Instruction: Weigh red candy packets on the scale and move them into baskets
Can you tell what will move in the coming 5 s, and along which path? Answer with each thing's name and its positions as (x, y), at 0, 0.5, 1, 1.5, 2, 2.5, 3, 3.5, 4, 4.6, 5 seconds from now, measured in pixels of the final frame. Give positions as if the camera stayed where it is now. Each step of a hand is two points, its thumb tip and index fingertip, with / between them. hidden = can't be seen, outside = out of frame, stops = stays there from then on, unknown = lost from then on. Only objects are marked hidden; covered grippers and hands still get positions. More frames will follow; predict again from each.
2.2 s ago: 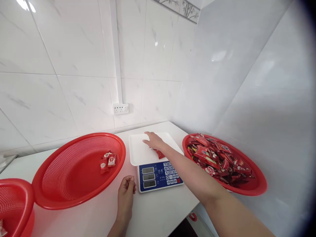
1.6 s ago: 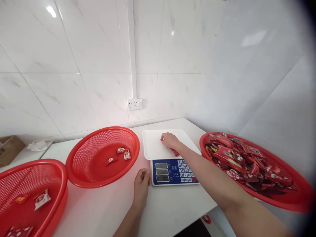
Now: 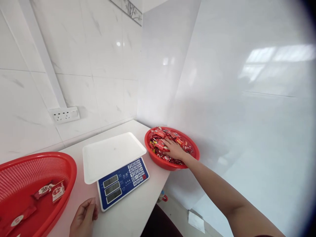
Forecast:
red packet with cream stripes: hidden (171, 139) (144, 142) (116, 148) stops
small yellow and blue candy: hidden hidden hidden hidden hidden hidden (163, 141) (123, 153) stops
right hand: (165, 151)/(161, 140) (173, 141)/(173, 133) (146, 138)/(144, 136) (154, 137)/(152, 135) (164, 152)/(160, 144) (156, 146)/(156, 143) (163, 140)/(162, 143) (141, 143)/(139, 140) (155, 151)/(156, 144) (158, 141)/(156, 139) (155, 150)/(152, 143)

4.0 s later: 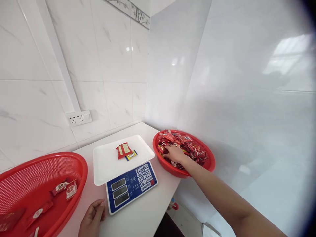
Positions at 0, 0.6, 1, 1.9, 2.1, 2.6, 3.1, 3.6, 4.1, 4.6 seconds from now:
yellow candy packet: hidden (161, 150) (161, 150) (163, 147) (165, 147) (167, 144) (139, 153) stops
right hand: (164, 155)/(165, 148) (166, 145)/(165, 142) (163, 154)/(161, 147) (164, 147)/(164, 147) (167, 144)/(166, 141) (169, 140)/(167, 138) (145, 142)/(144, 137) (171, 144)/(168, 140) (159, 155)/(159, 154) (162, 155)/(163, 158)

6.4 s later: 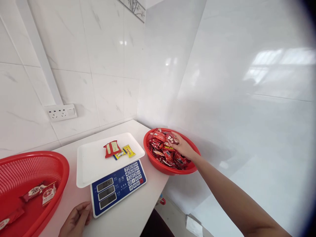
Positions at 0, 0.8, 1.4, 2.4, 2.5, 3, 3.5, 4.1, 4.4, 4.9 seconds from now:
dark red candy with white label: (171, 138) (106, 164) stops
long red packet with round logo: hidden hidden hidden hidden (183, 151) (173, 149) (176, 153) (175, 157) stops
right hand: (170, 144)/(169, 133) (142, 152)/(140, 145) (185, 161)/(185, 161) (180, 153)/(183, 155) (182, 152)/(183, 154) (176, 152)/(178, 143) (180, 151)/(182, 144) (178, 155)/(176, 151) (177, 154)/(176, 152) (180, 152)/(177, 150)

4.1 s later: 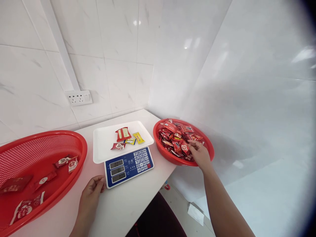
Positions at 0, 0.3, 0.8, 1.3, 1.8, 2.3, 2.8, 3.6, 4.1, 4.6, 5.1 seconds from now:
small orange-red candy: hidden hidden hidden hidden hidden hidden (175, 138) (125, 149) stops
left hand: (105, 178)/(105, 177) (105, 178)/(105, 176) (106, 178)/(105, 177) (106, 179)/(105, 177) (106, 178)/(105, 178) (106, 178)/(105, 177) (105, 178)/(105, 178) (101, 178)/(101, 178) (101, 177)/(102, 178) (101, 177)/(103, 178) (61, 185)/(77, 180)
right hand: (189, 146)/(187, 142) (187, 145)/(186, 143) (191, 143)/(188, 141) (190, 142)/(189, 139) (191, 133)/(191, 135) (189, 137)/(186, 137) (177, 135)/(173, 134) (165, 147)/(162, 142) (170, 150)/(167, 145) (171, 150)/(169, 148) (171, 151)/(169, 148)

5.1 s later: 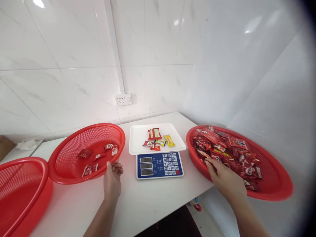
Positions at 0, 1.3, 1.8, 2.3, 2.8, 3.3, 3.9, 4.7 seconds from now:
red plastic basket: (88, 152) hidden hidden (30, 155) stops
red plastic basket: (21, 196) hidden hidden (95, 154) stops
red packet with cream stripes: (155, 134) (155, 134) (155, 134) (155, 134) (155, 134) (155, 134) (155, 134) (157, 128)
small yellow and blue candy: (160, 142) (160, 142) (160, 142) (160, 142) (160, 142) (160, 142) (160, 142) (158, 135)
dark red candy with white label: (149, 144) (149, 144) (149, 144) (149, 144) (152, 144) (154, 144) (118, 140) (104, 164)
small orange-red candy: (155, 148) (155, 148) (155, 148) (155, 148) (155, 148) (159, 148) (146, 153) (110, 166)

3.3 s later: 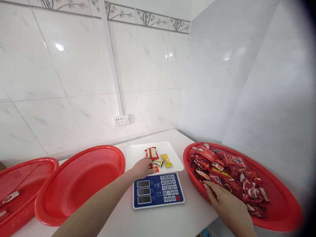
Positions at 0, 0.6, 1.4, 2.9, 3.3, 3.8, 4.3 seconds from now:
red packet with cream stripes: (152, 153) (152, 153) (154, 147) (100, 180) stops
small yellow and blue candy: (158, 163) (158, 163) (155, 154) hidden hidden (107, 187) (107, 187)
yellow candy packet: (166, 161) (166, 161) (166, 161) (148, 147) (91, 206) stops
dark red candy with white label: (151, 165) (114, 162) (96, 193) stops
small orange-red candy: (156, 169) (139, 177) (101, 196) stops
pink and white candy packet: hidden hidden hidden hidden hidden (207, 169) (200, 168)
left hand: (155, 171)/(152, 169) (115, 165)/(117, 162) (154, 158)/(157, 154) (145, 155)/(148, 150) (133, 185)/(133, 175) (150, 214)/(154, 211) (148, 211)/(151, 207)
right hand: (209, 188)/(204, 183) (210, 190)/(202, 183) (208, 187)/(203, 182) (209, 187)/(204, 182) (206, 182)/(200, 176) (216, 184)/(213, 166) (218, 165)/(213, 158)

